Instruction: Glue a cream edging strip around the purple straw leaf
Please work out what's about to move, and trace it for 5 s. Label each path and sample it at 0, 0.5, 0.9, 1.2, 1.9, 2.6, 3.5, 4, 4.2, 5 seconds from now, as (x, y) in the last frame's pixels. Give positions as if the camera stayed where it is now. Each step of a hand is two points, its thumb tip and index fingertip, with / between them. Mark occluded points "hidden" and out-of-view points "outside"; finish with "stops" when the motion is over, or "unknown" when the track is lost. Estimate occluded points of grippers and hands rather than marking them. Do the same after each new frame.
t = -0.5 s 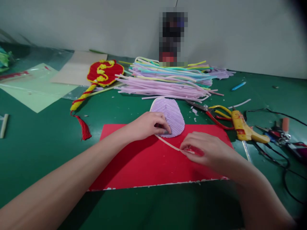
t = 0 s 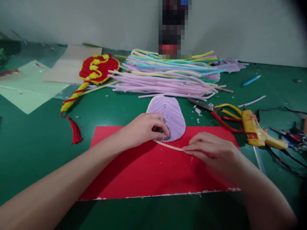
left hand: (166, 136)/(169, 138) (165, 136)/(168, 138) (165, 136)/(168, 138) (166, 139)/(169, 139) (162, 142)/(169, 139) (157, 145)/(170, 140) (152, 139)/(168, 140) (158, 135)/(168, 137) (158, 138)/(167, 138) (154, 139)/(168, 138)
right hand: (191, 148)/(183, 153) (193, 143)/(184, 148) (192, 141)/(184, 146) (192, 141)/(184, 145) (190, 140)/(182, 136) stops

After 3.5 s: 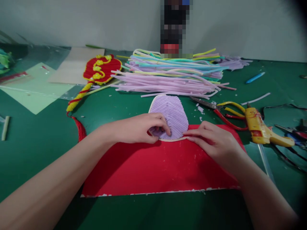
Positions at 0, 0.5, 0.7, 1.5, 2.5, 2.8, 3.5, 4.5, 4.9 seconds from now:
left hand: (155, 137)/(171, 138) (161, 133)/(171, 135) (161, 136)/(170, 136) (157, 137)/(171, 136) (161, 133)/(171, 136) (162, 133)/(170, 136) (162, 134)/(170, 136) (166, 134)/(170, 136) (166, 135)/(169, 136)

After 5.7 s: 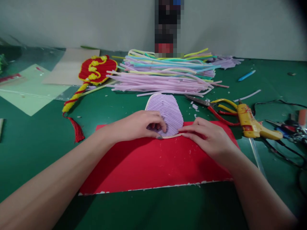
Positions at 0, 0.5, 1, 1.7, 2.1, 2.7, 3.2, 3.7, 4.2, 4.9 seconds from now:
cream edging strip: (162, 138) (155, 137) (152, 135) (154, 137) (151, 136) (162, 138) stops
left hand: (161, 136)/(165, 134) (160, 130)/(166, 133) (150, 114)/(152, 114) (152, 133)/(153, 130) (153, 124)/(154, 125) (170, 130)/(175, 133) stops

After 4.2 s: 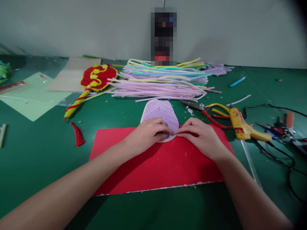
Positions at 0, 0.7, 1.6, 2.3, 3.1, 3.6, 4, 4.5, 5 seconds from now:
cream edging strip: (159, 142) (159, 141) (148, 139) stops
left hand: (167, 134)/(172, 136) (167, 134)/(173, 136) (143, 123)/(142, 130) (151, 119)/(141, 130) (146, 105)/(142, 118) (146, 107)/(142, 123) (151, 105)/(149, 121) (146, 110)/(141, 123) (151, 113)/(141, 122)

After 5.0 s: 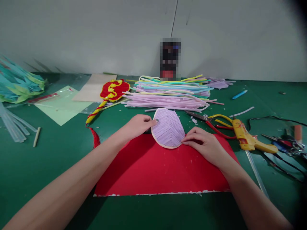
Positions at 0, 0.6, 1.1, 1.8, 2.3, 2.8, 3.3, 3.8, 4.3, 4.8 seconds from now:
left hand: (159, 122)/(150, 129) (158, 125)/(147, 133) (159, 128)/(148, 141) (155, 126)/(147, 131) (158, 125)/(150, 130) (155, 128)/(149, 133) (155, 128)/(145, 135) (154, 129)/(144, 135) (155, 129)/(145, 136) (161, 123)/(151, 129)

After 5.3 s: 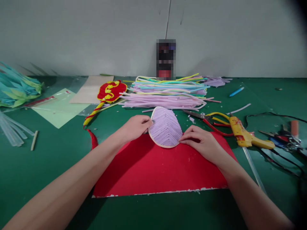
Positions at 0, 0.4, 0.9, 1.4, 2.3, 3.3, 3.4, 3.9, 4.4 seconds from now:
cream edging strip: (155, 143) (155, 143) (156, 142) (157, 141) (157, 143) (152, 136) (153, 136) (157, 143) (153, 144)
left hand: (155, 123)/(147, 130) (154, 122)/(150, 129) (154, 120)/(150, 127) (156, 116)/(158, 122) (156, 117)/(152, 126) (167, 145)/(169, 134) (166, 147)/(171, 135) (160, 151)/(167, 144) (149, 142)/(141, 147)

